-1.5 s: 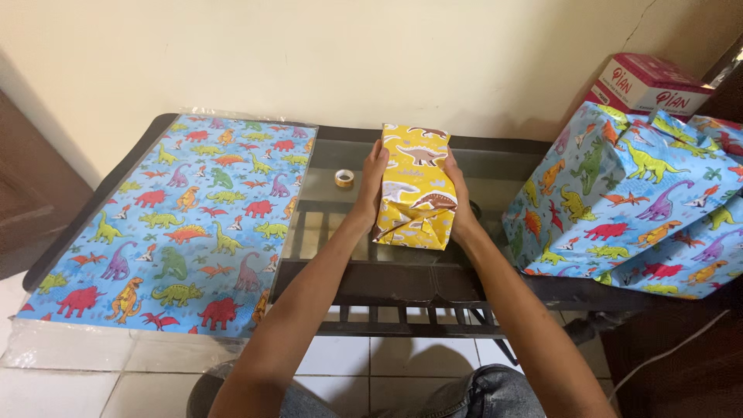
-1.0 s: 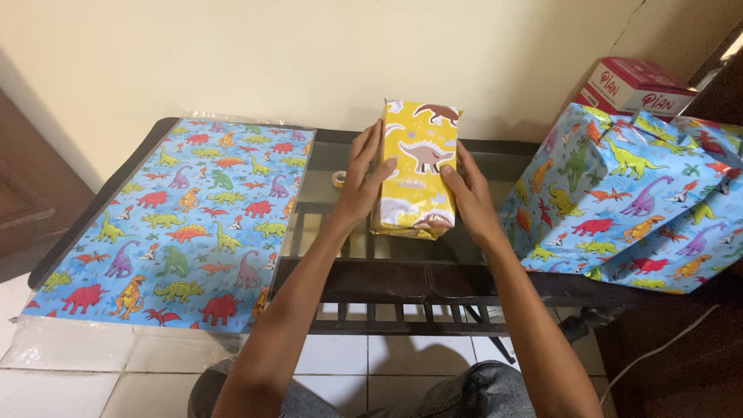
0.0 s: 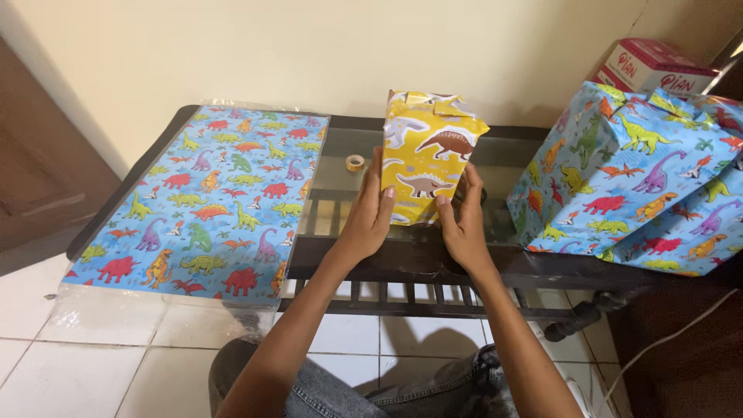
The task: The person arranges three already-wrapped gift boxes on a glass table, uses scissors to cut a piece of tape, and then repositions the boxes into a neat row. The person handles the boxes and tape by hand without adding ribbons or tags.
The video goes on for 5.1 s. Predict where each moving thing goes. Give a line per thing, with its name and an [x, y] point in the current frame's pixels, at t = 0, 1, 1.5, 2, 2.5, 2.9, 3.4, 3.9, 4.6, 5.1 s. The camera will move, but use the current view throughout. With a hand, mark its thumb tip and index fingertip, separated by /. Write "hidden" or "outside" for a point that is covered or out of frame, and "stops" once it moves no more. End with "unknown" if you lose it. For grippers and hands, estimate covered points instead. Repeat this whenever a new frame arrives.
yellow dinosaur-wrapped gift box: [427, 154] [441, 158] [459, 160] [489, 162] [515, 170] [526, 174] [530, 172] [523, 175] stops
left hand: [391, 187]/[377, 149] [404, 200]/[394, 166] [423, 200]/[407, 166] [446, 206]/[429, 170] [474, 212]/[458, 176] [487, 215]/[468, 180] [504, 214]/[484, 180] [509, 225]/[477, 183] [573, 266]/[572, 228] [598, 268]/[595, 227]
right hand: [440, 196]/[463, 162] [439, 206]/[451, 179] [453, 209]/[473, 178] [477, 213]/[491, 194] [506, 219]/[524, 196] [519, 226]/[556, 201] [536, 224]/[576, 198] [560, 229]/[600, 211] [571, 240]/[607, 221] [597, 247]/[634, 231]

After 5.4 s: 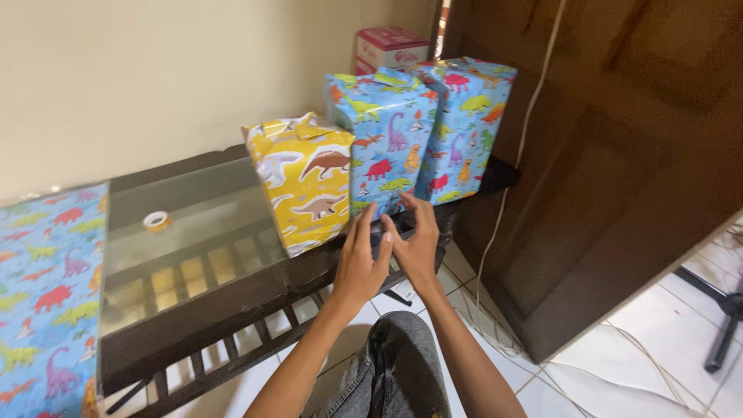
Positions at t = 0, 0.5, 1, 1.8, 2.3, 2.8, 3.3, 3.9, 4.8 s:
small roll of tape: [157, 222] [157, 222] [157, 222] [157, 222] [157, 222] [157, 222] [156, 228] [147, 233] [120, 259]
left hand: [389, 234]/[372, 202] [350, 244]/[340, 220] [266, 240]/[268, 235] [196, 242]/[186, 224] [144, 237]/[131, 216] [147, 241]/[121, 207] [150, 244]/[122, 212] [138, 239]/[120, 216] [126, 268]/[92, 238]
right hand: [383, 218]/[402, 193] [353, 226]/[368, 204] [295, 251]/[303, 237] [208, 276]/[204, 235] [170, 247]/[167, 215] [155, 236]/[144, 213] [155, 236]/[155, 228] [149, 241]/[149, 229] [120, 267]/[94, 248]

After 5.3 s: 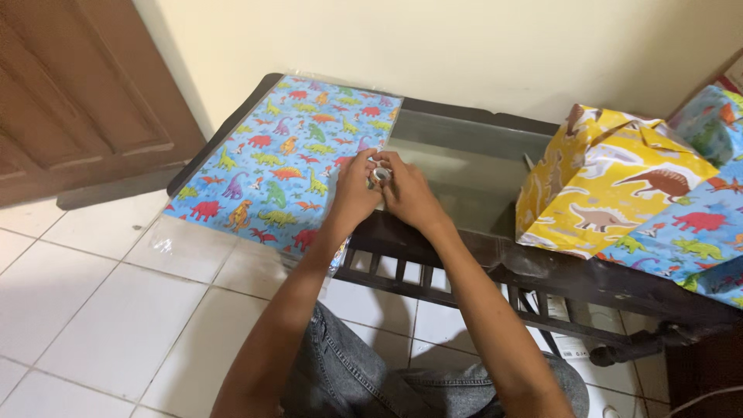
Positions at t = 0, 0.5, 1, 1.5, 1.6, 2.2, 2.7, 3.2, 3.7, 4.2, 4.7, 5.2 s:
small roll of tape: [381, 175] [363, 176] [327, 182] [297, 183] [281, 184] [242, 186] [247, 188] stops
left hand: [379, 185]/[374, 152] [364, 186]/[355, 153] [328, 192]/[316, 158] [300, 195]/[282, 159] [288, 191]/[267, 158] [243, 193]/[220, 167] [266, 190]/[246, 165] [380, 192]/[375, 169] [421, 195]/[415, 173] [466, 196]/[464, 174] [482, 193]/[483, 172] [491, 196]/[488, 174]
right hand: [384, 179]/[377, 155] [364, 183]/[361, 156] [330, 190]/[319, 164] [303, 195]/[295, 169] [293, 200]/[281, 176] [272, 209]/[258, 188] [291, 214]/[281, 193] [386, 205]/[382, 183] [424, 207]/[421, 189] [469, 217]/[467, 187] [481, 217]/[484, 179] [519, 233]/[523, 213]

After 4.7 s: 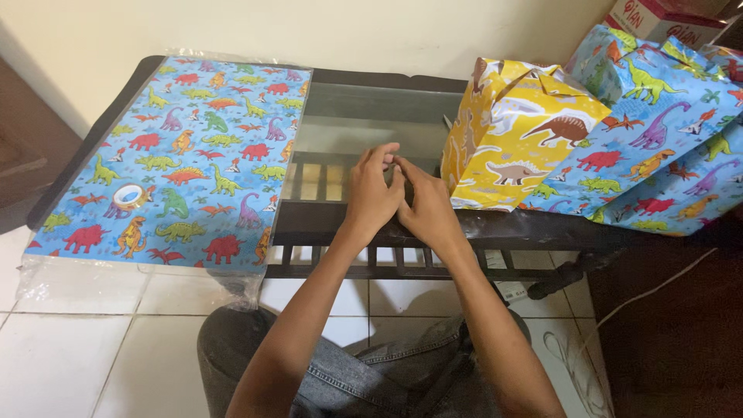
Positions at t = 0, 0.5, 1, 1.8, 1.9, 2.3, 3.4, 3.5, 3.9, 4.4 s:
yellow dinosaur-wrapped gift box: [517, 136] [517, 136] [517, 136] [489, 121] [466, 113] [400, 102] [373, 100] [370, 98] [354, 83] [352, 66]
left hand: [398, 167]/[396, 145] [407, 170]/[402, 147] [462, 176]/[444, 130] [442, 169]/[430, 128] [421, 162]/[405, 121] [371, 153]/[346, 113] [350, 154]/[320, 115] [346, 151]/[318, 111] [332, 132]/[303, 95] [330, 112]/[307, 74]
right hand: [399, 193]/[396, 153] [436, 206]/[437, 186] [518, 191]/[562, 168] [477, 176]/[525, 148] [456, 168]/[500, 139] [397, 158]/[434, 126] [371, 159]/[399, 125] [370, 155]/[397, 121] [356, 137]/[386, 100] [354, 113]/[380, 79]

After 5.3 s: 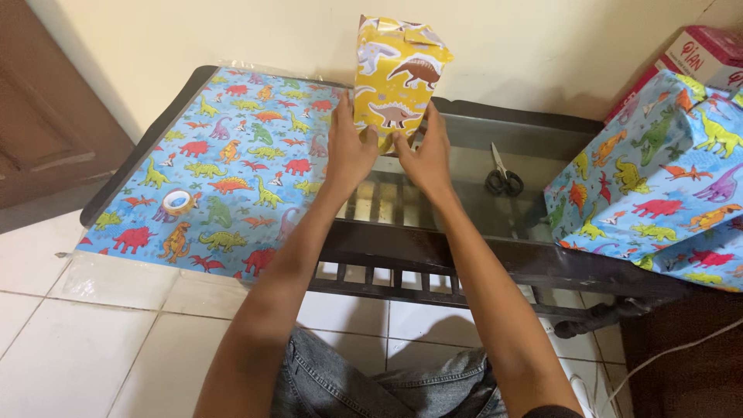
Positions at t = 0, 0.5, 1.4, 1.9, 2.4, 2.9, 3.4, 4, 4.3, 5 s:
black-handled scissors: [500, 173] [500, 173] [500, 173] [506, 162] [500, 170] [484, 189] [471, 192] [437, 188] [419, 184] [375, 183]
left hand: [372, 125]/[342, 88] [444, 150]/[448, 132] [497, 174]/[506, 164] [483, 181]/[496, 147] [473, 165]/[474, 140] [474, 170]/[465, 155] [459, 175]/[459, 180] [426, 174]/[426, 176] [409, 173]/[410, 173] [365, 172]/[367, 173]
right hand: [395, 132]/[425, 97] [453, 181]/[465, 161] [519, 175]/[530, 161] [502, 170]/[522, 160] [502, 182]/[511, 170] [494, 202]/[505, 183] [479, 211]/[485, 187] [443, 209]/[449, 184] [427, 208]/[433, 182] [387, 205]/[388, 177]

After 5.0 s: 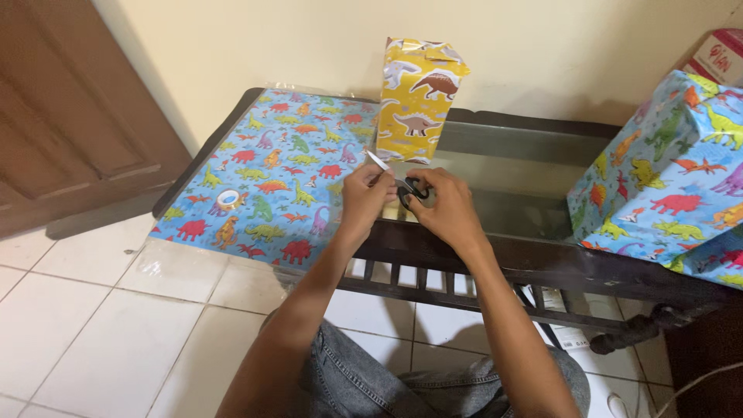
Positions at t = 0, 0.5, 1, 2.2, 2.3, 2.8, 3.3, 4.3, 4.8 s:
black-handled scissors: [398, 180] [331, 190] [278, 194] [241, 201] [240, 201] [251, 194] stops
left hand: [390, 172]/[392, 173] [298, 177]/[308, 188] [244, 201]/[246, 196] [218, 221]/[219, 227] [217, 220]/[221, 224] [237, 207]/[226, 203] [357, 193]/[353, 191] [430, 191]/[426, 191] [470, 191]/[465, 192]
right hand: [409, 199]/[410, 173] [347, 205]/[331, 179] [303, 194]/[278, 190] [254, 183]/[238, 187] [256, 185]/[239, 188] [277, 194]/[255, 184] [370, 208]/[365, 193] [442, 211]/[440, 192] [469, 211]/[471, 198]

